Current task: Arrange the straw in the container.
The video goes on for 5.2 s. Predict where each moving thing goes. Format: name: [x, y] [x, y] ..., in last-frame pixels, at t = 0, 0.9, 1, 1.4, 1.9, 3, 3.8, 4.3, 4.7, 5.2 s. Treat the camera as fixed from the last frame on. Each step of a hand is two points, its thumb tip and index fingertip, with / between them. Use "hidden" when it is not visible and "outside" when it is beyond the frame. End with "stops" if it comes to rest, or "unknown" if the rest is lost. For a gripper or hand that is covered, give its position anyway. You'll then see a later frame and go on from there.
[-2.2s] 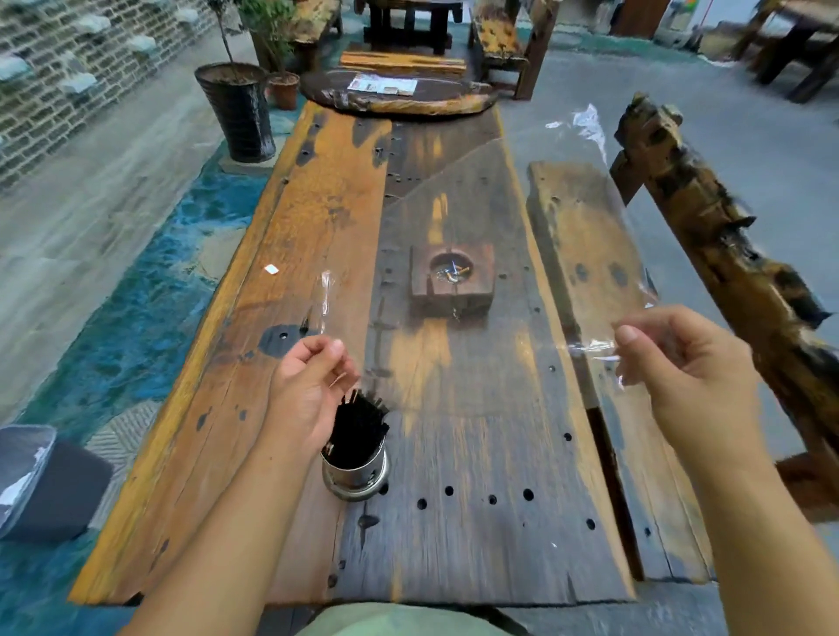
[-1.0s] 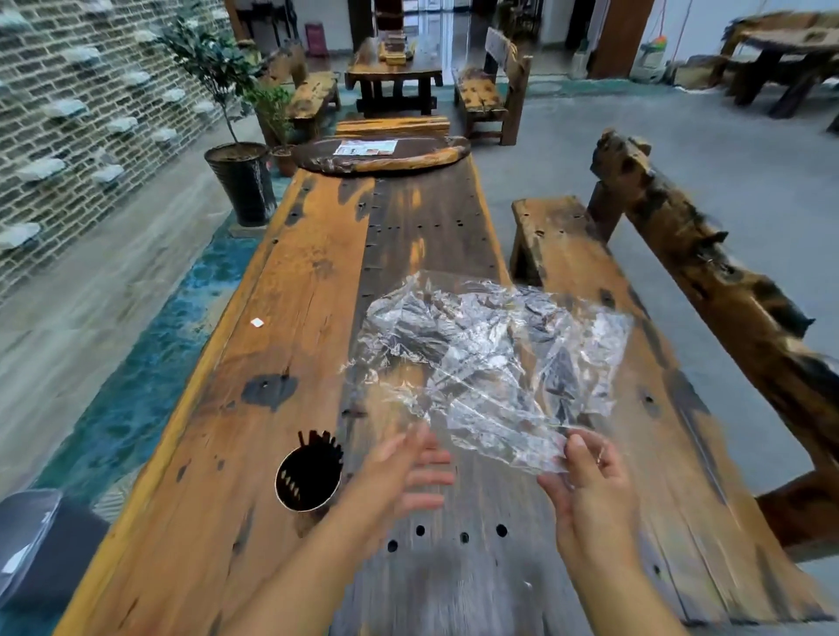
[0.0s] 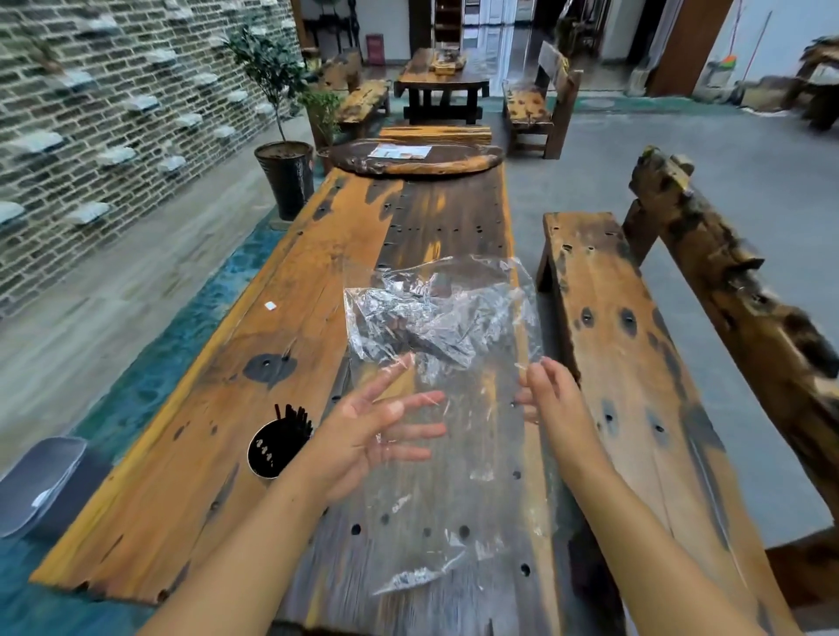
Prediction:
clear plastic bag: [443, 400] [435, 492] [433, 494] [436, 503] [437, 503] [427, 508] stops
bundle of black straws: [281, 441] [281, 441] [281, 441] [281, 441] [281, 441] [281, 441] [286, 430] [282, 416] stops
left hand: [409, 404]/[412, 359] [372, 459]/[363, 480] [372, 465]/[368, 478] [386, 492]/[370, 465] [405, 547]/[412, 476] [317, 481]/[317, 487] [283, 454]/[298, 400] [290, 423]/[302, 410] [288, 432]/[299, 419] [289, 430]/[299, 418]
right hand: [524, 359]/[526, 362] [496, 453]/[511, 474] [496, 453]/[511, 476] [492, 488]/[508, 472] [464, 560]/[469, 487] [392, 475]/[403, 455] [267, 441]/[301, 421] [285, 420]/[288, 424] [282, 432]/[294, 422] [294, 427]/[298, 423]

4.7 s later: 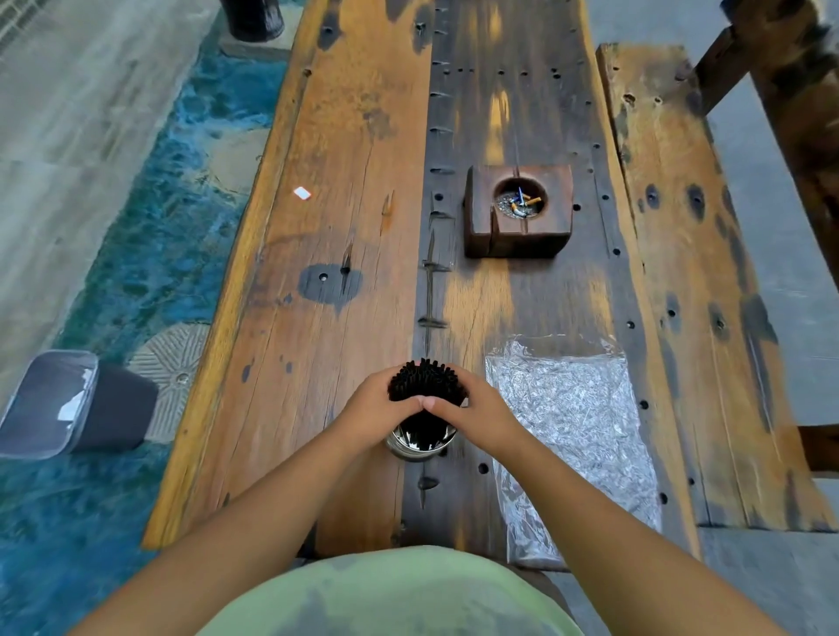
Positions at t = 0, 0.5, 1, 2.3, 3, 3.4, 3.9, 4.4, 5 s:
bundle of black straws: [426, 387] [426, 384] [422, 391] [436, 470] [436, 470] [436, 470] [436, 470] [436, 470] [419, 410]
single black straw: hidden hidden hidden [453, 363] [445, 386] [447, 420] [453, 404] [500, 390] [464, 385]
left hand: [429, 396]/[435, 377] [422, 389]/[429, 372] [432, 386]/[436, 376] [434, 355]/[465, 376] [446, 358]/[466, 352] [458, 394]/[482, 383] [442, 425]/[465, 418] [374, 427]/[390, 408] [419, 391]/[418, 357]
right hand: [424, 397]/[426, 378] [432, 387]/[429, 379] [423, 360]/[417, 354] [483, 341]/[468, 334] [504, 349]/[496, 335] [466, 325]/[445, 323] [496, 324]/[497, 323] [544, 362]/[543, 358] [469, 390]/[467, 391]

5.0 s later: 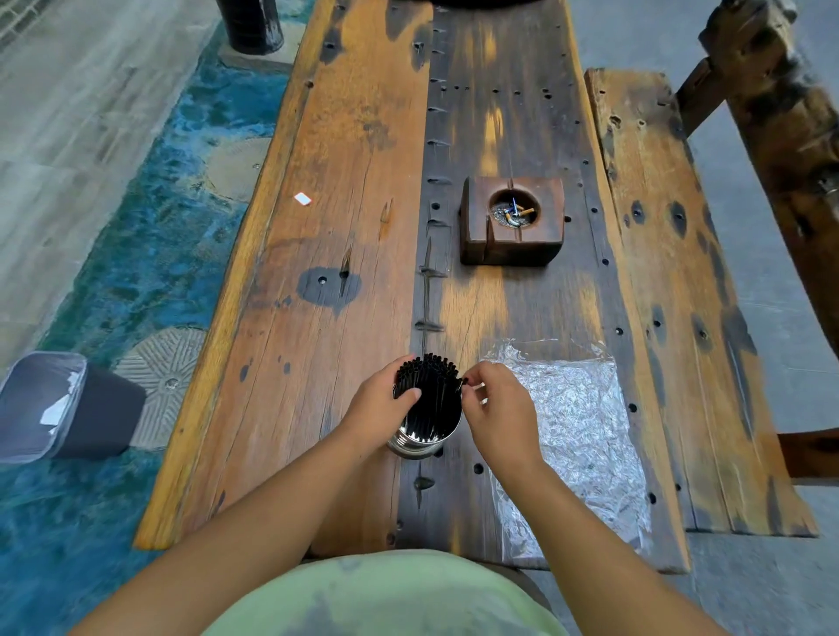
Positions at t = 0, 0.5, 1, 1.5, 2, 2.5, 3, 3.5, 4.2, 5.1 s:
bundle of black straws: [429, 392] [425, 382] [430, 373] [430, 375] [430, 381] [433, 388] [433, 391] [432, 389] [431, 394] [426, 396]
single black straw: hidden hidden hidden hidden hidden hidden hidden hidden [407, 331] [412, 350]
left hand: [418, 389]/[417, 356] [418, 401]/[421, 356] [422, 382]/[430, 365] [421, 378]/[428, 377] [429, 396]/[412, 357] [413, 368]/[411, 362] [415, 363]/[416, 357] [412, 367]/[414, 359] [408, 335]/[410, 334] [349, 364]/[352, 358]
right hand: [467, 387]/[465, 388] [427, 408]/[443, 368] [435, 380]/[431, 369] [431, 378]/[435, 373] [429, 382]/[433, 377] [426, 385]/[437, 373] [434, 390]/[452, 365] [436, 388]/[451, 361] [443, 376]/[457, 339] [486, 328]/[479, 335]

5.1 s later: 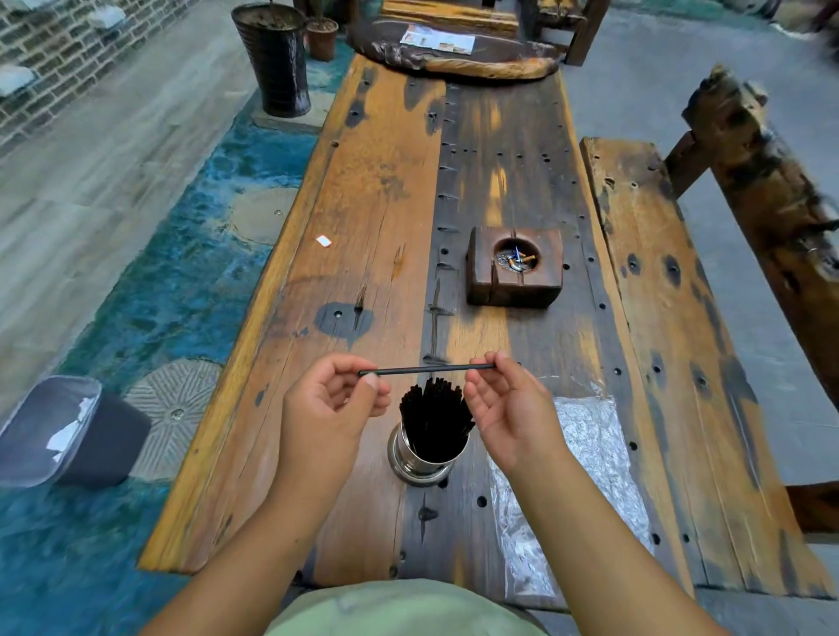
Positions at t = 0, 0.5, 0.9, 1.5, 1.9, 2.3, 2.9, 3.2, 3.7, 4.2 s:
single black straw: [426, 368] [464, 391] [468, 422] [480, 421] [491, 432] [478, 418] hidden hidden hidden hidden
left hand: [371, 377]/[375, 371] [394, 412]/[403, 404] [407, 467]/[413, 456] [395, 445]/[391, 419] [420, 423]/[411, 384] [417, 423]/[426, 400] [417, 422]/[425, 402] [429, 434]/[437, 398] [431, 411]/[440, 391] [432, 410]/[436, 401]
right hand: [492, 354]/[485, 359] [536, 364]/[521, 362] [531, 372]/[529, 376] [550, 391]/[548, 393] [548, 414]/[544, 414] [496, 410]/[494, 413] [456, 420]/[465, 398] [429, 418]/[447, 390] [444, 404]/[441, 395] [443, 408]/[442, 402]

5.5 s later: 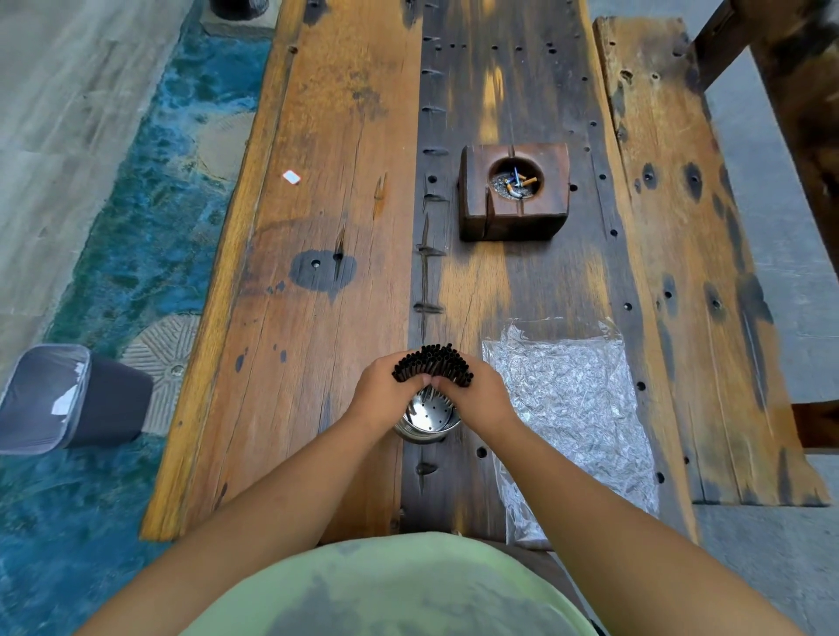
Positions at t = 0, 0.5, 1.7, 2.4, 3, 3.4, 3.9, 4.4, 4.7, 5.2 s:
bundle of black straws: [431, 367] [433, 377] [433, 394] [418, 458] [418, 458] [418, 458] [418, 458] [418, 458] [418, 458] [430, 399]
single black straw: hidden hidden hidden [454, 335] [436, 336] [451, 345] [479, 356] [502, 370] [486, 379] [467, 376]
left hand: [427, 377]/[434, 367] [420, 385]/[416, 357] [407, 346]/[416, 339] [382, 296]/[404, 281] [332, 371]/[344, 349] [354, 384]/[364, 367] [389, 402]/[392, 405] [402, 389]/[380, 354] [409, 389]/[398, 342] [406, 390]/[414, 367]
right hand: [432, 378]/[431, 367] [439, 390]/[448, 358] [434, 372]/[445, 339] [439, 332]/[404, 344] [521, 312]/[496, 314] [536, 315]/[528, 306] [562, 319]/[554, 307] [553, 338]/[551, 329] [513, 357]/[511, 349] [472, 373]/[473, 375]

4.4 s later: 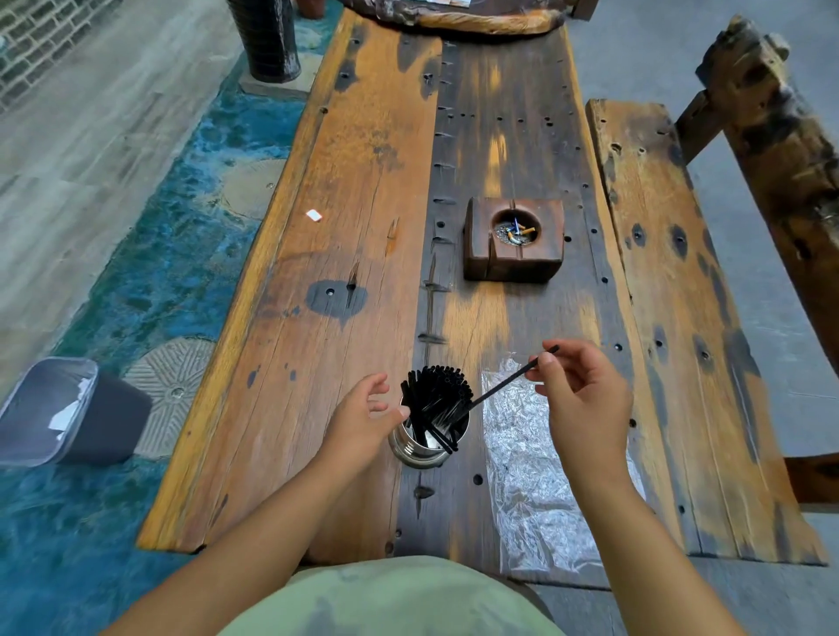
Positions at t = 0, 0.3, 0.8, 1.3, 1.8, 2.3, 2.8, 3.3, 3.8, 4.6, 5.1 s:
bundle of black straws: [435, 404] [435, 404] [446, 373] [439, 366] [439, 363] [452, 351] [454, 340] [452, 326] [457, 341] [469, 330] [469, 330]
single black straw: [501, 384] [486, 395] [467, 396] hidden hidden hidden hidden hidden hidden hidden hidden
left hand: [407, 404]/[388, 372] [414, 406]/[405, 362] [410, 407]/[419, 387] [411, 403]/[419, 381] [409, 404]/[420, 386] [412, 405]/[422, 378] [427, 416]/[438, 374] [430, 392]/[436, 368] [434, 405]/[438, 378] [448, 382]/[449, 383] [449, 383]/[456, 373]
right hand: [546, 357]/[544, 349] [511, 376]/[509, 369] [472, 393]/[473, 396] [458, 446]/[467, 393] [408, 448]/[450, 378] [417, 433]/[455, 371] [421, 401]/[435, 362] [433, 387]/[440, 362] [432, 392]/[446, 365] [445, 380]/[445, 388] [443, 379]/[440, 382]

